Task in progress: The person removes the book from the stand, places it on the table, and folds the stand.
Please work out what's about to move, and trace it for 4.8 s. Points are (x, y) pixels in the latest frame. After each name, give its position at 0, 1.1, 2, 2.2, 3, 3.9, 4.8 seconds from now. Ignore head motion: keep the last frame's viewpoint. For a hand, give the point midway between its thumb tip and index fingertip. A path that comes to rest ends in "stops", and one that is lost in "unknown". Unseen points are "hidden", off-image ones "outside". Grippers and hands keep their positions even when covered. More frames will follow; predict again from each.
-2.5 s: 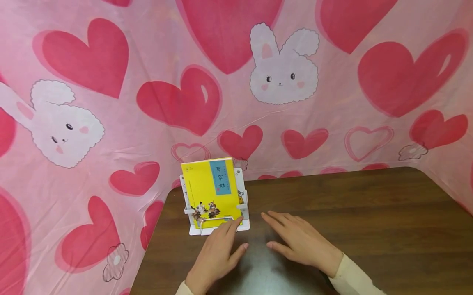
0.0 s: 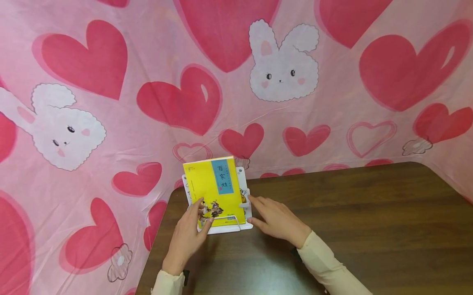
yellow book: (214, 192) (214, 192) (214, 192) (214, 192) (215, 191) (215, 189) (214, 179)
left hand: (207, 211) (198, 209) (192, 206) (192, 206) (192, 203) (193, 200) (191, 189)
right hand: (248, 212) (242, 205) (240, 199) (239, 198) (239, 198) (240, 194) (240, 186)

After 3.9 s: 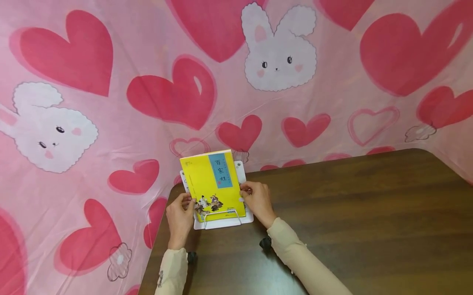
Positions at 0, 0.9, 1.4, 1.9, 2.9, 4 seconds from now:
yellow book: (214, 185) (211, 174) (209, 172) (208, 169) (226, 170) (267, 180)
left hand: (192, 197) (189, 185) (187, 185) (186, 183) (199, 184) (237, 196)
right hand: (240, 189) (239, 181) (238, 179) (239, 177) (258, 179) (299, 188)

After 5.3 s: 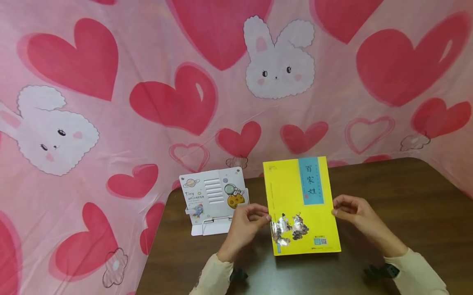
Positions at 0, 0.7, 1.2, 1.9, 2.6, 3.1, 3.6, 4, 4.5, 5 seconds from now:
yellow book: (302, 205) (316, 215) (319, 221) (322, 226) stops
left hand: (271, 217) (286, 226) (290, 231) (293, 236) (299, 239) (284, 232) (269, 222) (249, 216) (223, 213) (199, 207)
right hand: (333, 210) (345, 219) (348, 225) (350, 228) (349, 230) (349, 223) (331, 217) (308, 214) (278, 212) (258, 209)

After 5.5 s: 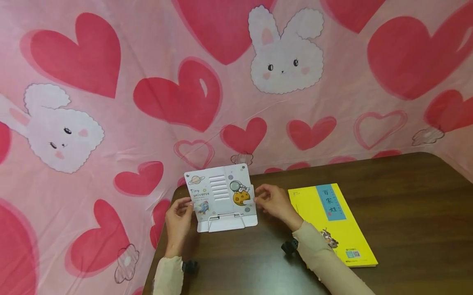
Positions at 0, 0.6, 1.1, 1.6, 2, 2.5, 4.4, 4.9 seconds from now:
white folding book stand: (221, 197) (221, 197) (221, 197) (221, 200) (223, 202) (229, 207) (241, 206) (241, 206)
left hand: (189, 202) (192, 203) (192, 205) (195, 212) (201, 221) (216, 228) unknown
right hand: (255, 198) (251, 199) (251, 199) (249, 198) (248, 198) (247, 199) (239, 226) (237, 228)

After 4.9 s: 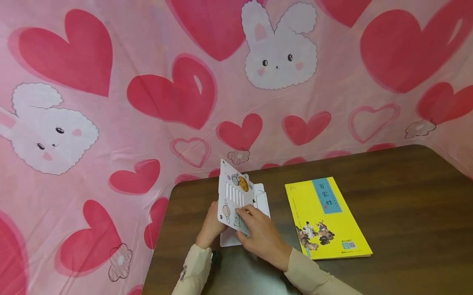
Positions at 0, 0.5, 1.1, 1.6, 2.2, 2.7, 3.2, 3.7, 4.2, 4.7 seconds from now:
white folding book stand: (239, 202) (243, 203) (252, 203) (246, 203) (237, 208) (236, 213) (236, 215) stops
left hand: (234, 209) (239, 212) (250, 222) (242, 206) (212, 199) (206, 211) (207, 218) (208, 223) stops
right hand: (235, 224) (243, 222) (256, 217) (249, 220) (241, 233) (242, 238) (242, 240) (242, 242) (236, 200) (239, 186)

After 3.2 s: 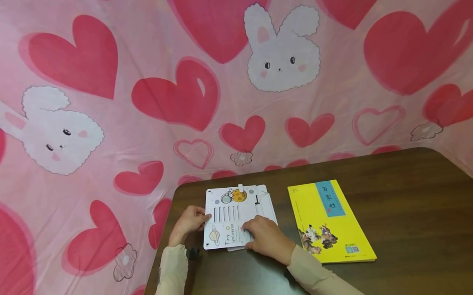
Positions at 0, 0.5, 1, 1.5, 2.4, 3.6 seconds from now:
right hand: (244, 242) (244, 244) (238, 202) (241, 187) (243, 189) (265, 221)

